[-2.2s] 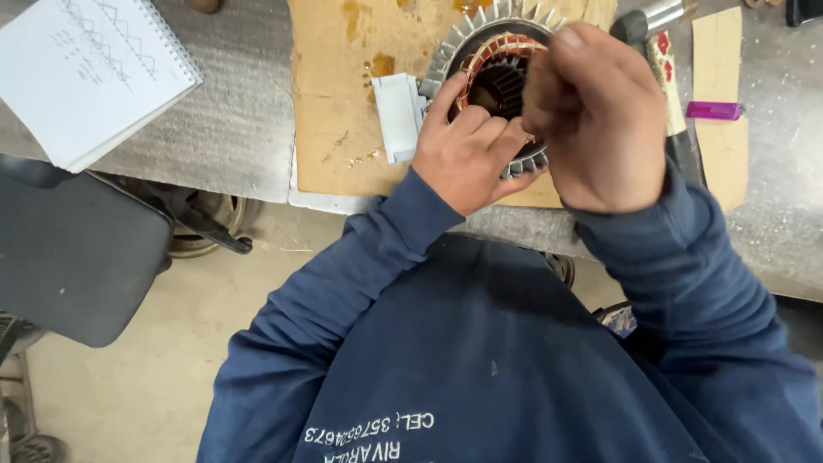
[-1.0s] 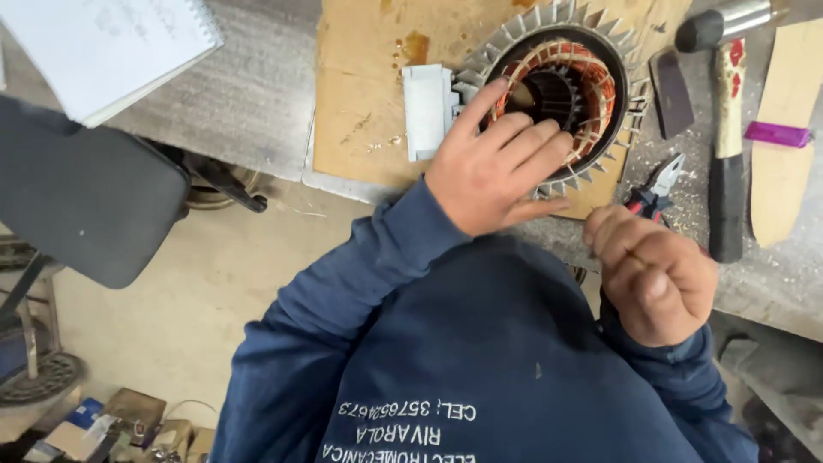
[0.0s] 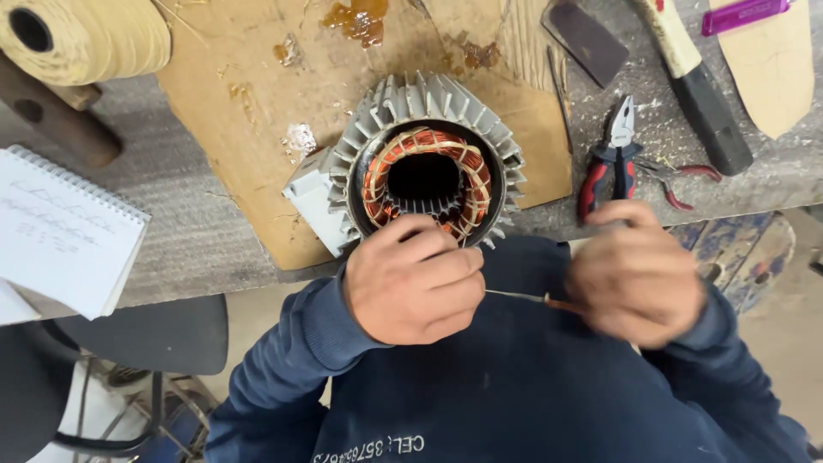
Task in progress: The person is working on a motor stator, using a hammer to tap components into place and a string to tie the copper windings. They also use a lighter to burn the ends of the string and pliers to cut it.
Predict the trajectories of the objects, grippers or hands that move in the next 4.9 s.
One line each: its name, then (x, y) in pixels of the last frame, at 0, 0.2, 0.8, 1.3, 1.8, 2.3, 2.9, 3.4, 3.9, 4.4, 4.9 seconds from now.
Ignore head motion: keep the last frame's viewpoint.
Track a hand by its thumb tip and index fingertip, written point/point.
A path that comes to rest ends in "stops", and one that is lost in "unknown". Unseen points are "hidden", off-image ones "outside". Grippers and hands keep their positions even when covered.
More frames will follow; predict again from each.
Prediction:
finned motor stator with copper windings: (424, 170) (421, 171) (412, 154) (421, 164) (426, 146) (438, 138) (434, 148) (428, 175) (447, 162) (432, 176) (416, 164)
copper wire lacing needle: (566, 306) (589, 318) (565, 288) (570, 382) (576, 327) (575, 331) (573, 335) (697, 366) (684, 351) (671, 337) (658, 322)
left hand: (482, 288)/(470, 284) (485, 290)/(480, 287) (473, 300)/(497, 289) (484, 345)/(515, 345) (479, 317)/(498, 309) (430, 219)/(450, 211) (517, 262)/(556, 295) (668, 341)/(659, 331) (457, 230)/(477, 214) (421, 204)/(439, 199) (583, 289)/(620, 270)
right hand: (600, 321)/(588, 314) (682, 295)/(662, 261) (462, 286)/(448, 261) (482, 308)/(488, 291) (474, 294)/(451, 248) (442, 227)/(447, 232) (474, 244)/(469, 239) (506, 247)/(511, 244) (432, 245)/(433, 221) (424, 237)/(419, 218) (501, 265)/(504, 257)

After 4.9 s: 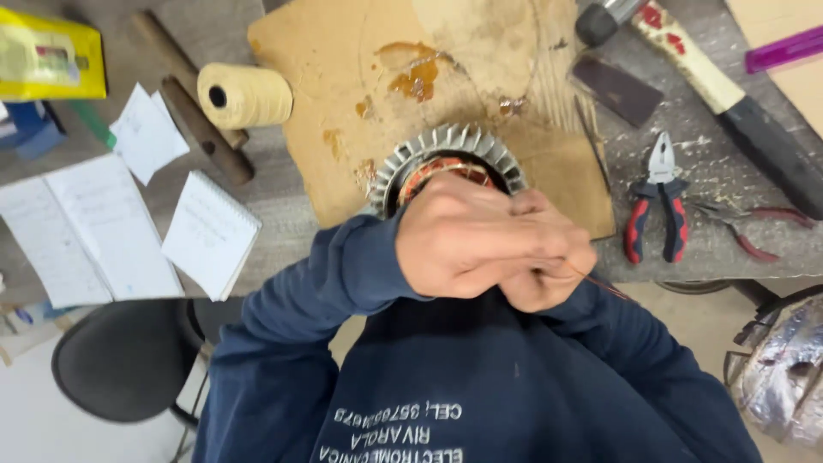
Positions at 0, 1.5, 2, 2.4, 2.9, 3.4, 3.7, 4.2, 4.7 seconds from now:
finned motor stator with copper windings: (447, 172) (430, 179) (415, 175) stops
purple lighter: (786, 50) (786, 50) (786, 50) (796, 31) (800, 127) (532, 293) (493, 308) (456, 262) (448, 258)
piece of beige lacing string: hidden hidden hidden hidden (384, 340) (368, 264) (380, 261) (362, 249) (363, 248)
left hand: (529, 246)/(568, 234) (332, 275)/(360, 217) (398, 220)/(389, 216) (376, 287)/(376, 289) (379, 309)/(383, 306) (338, 296)/(350, 290) (341, 298)/(360, 288) (319, 273)/(342, 261) (317, 271)/(340, 260)
right hand: (501, 254)/(513, 254) (434, 274)/(467, 236) (693, 160)/(708, 156) (774, 52)/(820, 15) (775, 143)/(796, 105) (518, 296)/(535, 278) (503, 308)/(505, 278) (462, 267)/(463, 250) (451, 263)/(456, 246)

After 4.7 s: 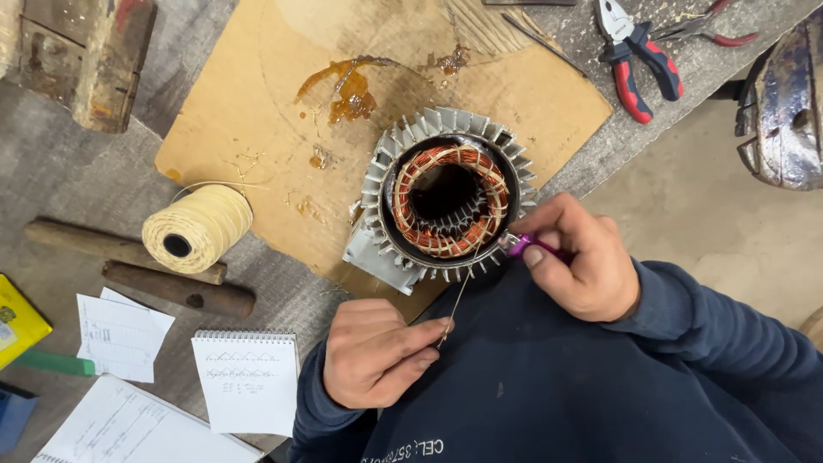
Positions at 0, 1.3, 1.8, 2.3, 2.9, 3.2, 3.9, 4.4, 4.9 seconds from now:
finned motor stator with copper windings: (447, 195) (447, 195) (447, 195) (447, 195) (504, 178) (600, 137) (681, 126) stops
purple lighter: (525, 244) (516, 240) (518, 240) (596, 196) (709, 92) outside outside outside outside
piece of beige lacing string: (460, 293) (486, 299) (478, 299) hidden hidden hidden hidden hidden hidden
left hand: (436, 348)/(448, 321) (469, 363)/(482, 335) (459, 358)/(472, 332) (387, 121)/(399, 125) (438, 90)/(445, 102) (571, 15)/(566, 37) outside outside outside
right hand: (532, 246)/(523, 229) (527, 237)/(516, 225) (532, 243)/(524, 222) (569, 205)/(574, 177) (801, 60)/(682, 55) outside (710, 41)/(649, 41) outside outside/(794, 25)

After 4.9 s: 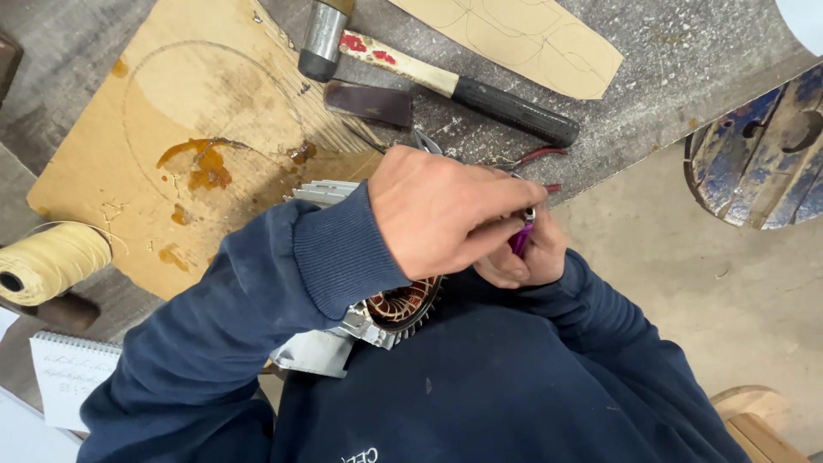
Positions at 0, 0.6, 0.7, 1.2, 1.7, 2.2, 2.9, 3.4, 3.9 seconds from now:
finned motor stator with copper windings: (379, 293) (379, 293) (379, 293) (379, 293) (379, 293) (379, 293) (333, 205) (328, 204) (326, 202)
purple lighter: (522, 234) (507, 233) (507, 229) hidden hidden hidden (533, 283) (530, 274) (565, 251)
piece of beige lacing string: hidden hidden hidden hidden hidden hidden (462, 278) (463, 273) (486, 267)
copper wire lacing needle: hidden hidden hidden hidden hidden hidden (509, 243) (514, 234) (555, 212)
left hand: (518, 218)/(534, 194) (506, 222)/(497, 213) (511, 224)/(514, 210) (548, 223)/(541, 249) (553, 224)/(555, 267) (551, 273)/(550, 233) (447, 225)/(452, 229) (443, 228)/(451, 227) (434, 255)/(457, 239)
right hand: (541, 204)/(486, 225) (525, 202)/(482, 154) (528, 206)/(489, 156) (519, 252)/(499, 225) (514, 255)/(494, 245) (524, 272)/(505, 270) (491, 290)/(511, 306) (491, 283)/(508, 297) (574, 256)/(533, 243)

